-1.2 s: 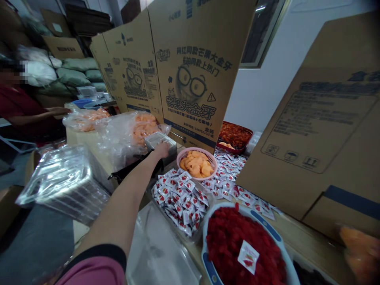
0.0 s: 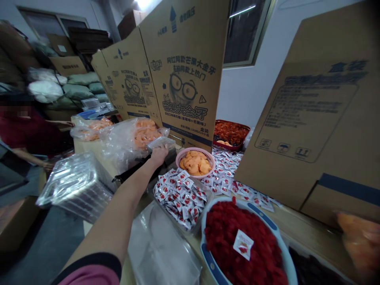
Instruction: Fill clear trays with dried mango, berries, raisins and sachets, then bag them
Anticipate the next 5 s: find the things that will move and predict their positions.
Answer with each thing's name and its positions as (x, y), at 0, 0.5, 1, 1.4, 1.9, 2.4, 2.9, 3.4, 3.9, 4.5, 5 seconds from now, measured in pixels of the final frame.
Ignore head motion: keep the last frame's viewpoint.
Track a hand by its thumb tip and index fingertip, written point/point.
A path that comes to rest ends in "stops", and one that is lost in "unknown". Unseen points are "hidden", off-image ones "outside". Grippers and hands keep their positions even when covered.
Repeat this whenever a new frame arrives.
stack of clear plastic lids: (160, 145) (157, 142) (178, 162) hidden hidden hidden hidden hidden hidden hidden hidden
left hand: (163, 153)/(165, 148) (159, 149)/(162, 145) (173, 176)/(174, 176) unknown

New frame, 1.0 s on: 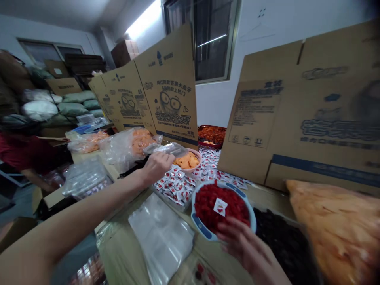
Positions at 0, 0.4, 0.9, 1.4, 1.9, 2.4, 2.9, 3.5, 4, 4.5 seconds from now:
stack of clear plastic lids: (170, 152) outside hidden hidden hidden hidden hidden hidden hidden hidden
left hand: (168, 161)/(169, 163) outside unknown
right hand: (239, 220)/(224, 212) outside unknown

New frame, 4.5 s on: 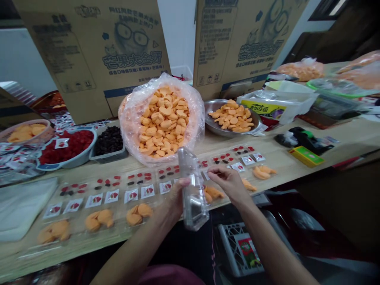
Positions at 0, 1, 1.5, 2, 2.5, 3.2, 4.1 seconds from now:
stack of clear plastic lids: (193, 188) (207, 194) (202, 187) (214, 174) (230, 169) (236, 177) (231, 174)
clear plastic lid: hidden hidden (212, 175) (241, 176) (240, 176) hidden hidden
left hand: (190, 179)/(198, 181) (206, 187)/(212, 185) (199, 179)/(206, 183) (207, 163)/(213, 168) (227, 160)/(231, 165) (235, 171)/(237, 170) (229, 168)/(233, 172)
right hand: (208, 173)/(208, 174) (204, 177)/(207, 181) (221, 183)/(229, 188) (251, 160)/(255, 160) (241, 162)/(240, 164) (233, 161)/(234, 165) (231, 179)/(237, 179)

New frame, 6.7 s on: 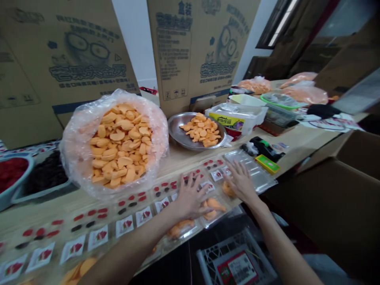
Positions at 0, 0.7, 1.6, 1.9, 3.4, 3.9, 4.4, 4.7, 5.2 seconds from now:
clear tray of mango, berries and sachets: outside outside outside outside outside outside (13, 281) (12, 281) outside
clear tray of mango, berries and sachets: (27, 263) (27, 263) (27, 263) (27, 263) (87, 253) (56, 267) stops
left hand: (213, 211)/(209, 186) (126, 242)/(126, 208) (8, 284)/(12, 254) outside outside outside outside outside outside
right hand: (225, 174)/(226, 163) (165, 220)/(166, 199) outside/(54, 238) outside/(29, 242) (104, 259)/(95, 224) outside outside outside outside

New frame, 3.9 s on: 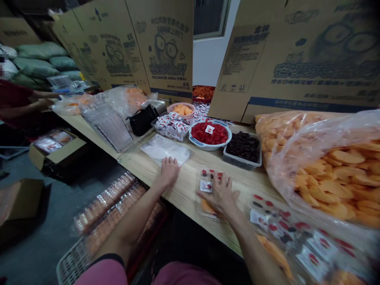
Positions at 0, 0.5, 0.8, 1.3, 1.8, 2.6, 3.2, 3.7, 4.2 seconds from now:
clear tray of mango, berries and sachets: (211, 192) (214, 195) (213, 194) (212, 196) (199, 205) (202, 196) (198, 191) (206, 204) (208, 185)
clear plastic bag: (166, 150) (168, 153) (168, 153) (168, 154) (168, 154) (169, 157) (174, 160) (194, 186) (208, 181)
left hand: (178, 166)/(175, 159) (175, 168)/(176, 173) (174, 165)/(175, 171) (173, 165)/(175, 170) (176, 170)/(180, 169) (182, 182)/(187, 180) (185, 187)/(190, 185) (196, 192)/(202, 191) (215, 219)/(216, 228)
right hand: (199, 188)/(214, 171) (203, 198)/(210, 174) (204, 193)/(210, 173) (205, 199)/(205, 174) (203, 217)/(187, 188) (204, 207)/(192, 179) (192, 200)/(193, 172) (220, 241)/(204, 194) (216, 210)/(214, 200)

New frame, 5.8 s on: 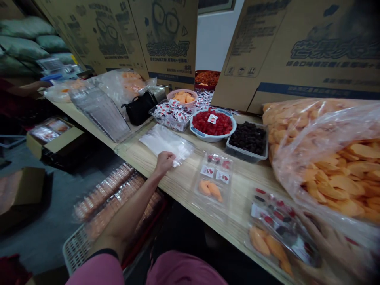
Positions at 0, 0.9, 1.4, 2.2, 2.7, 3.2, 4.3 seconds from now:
clear tray of mango, berries and sachets: (272, 230) (199, 179) (198, 175) (195, 173) (193, 170) (190, 172) (218, 177)
clear plastic bag: (167, 145) (166, 144) (166, 145) (166, 146) (169, 146) (179, 159) (217, 184)
left hand: (174, 156)/(174, 162) (176, 159)/(179, 159) (172, 166)/(175, 167) (182, 167)/(187, 170) (184, 167)/(190, 165) (193, 169)/(199, 168) (199, 200)/(196, 193)

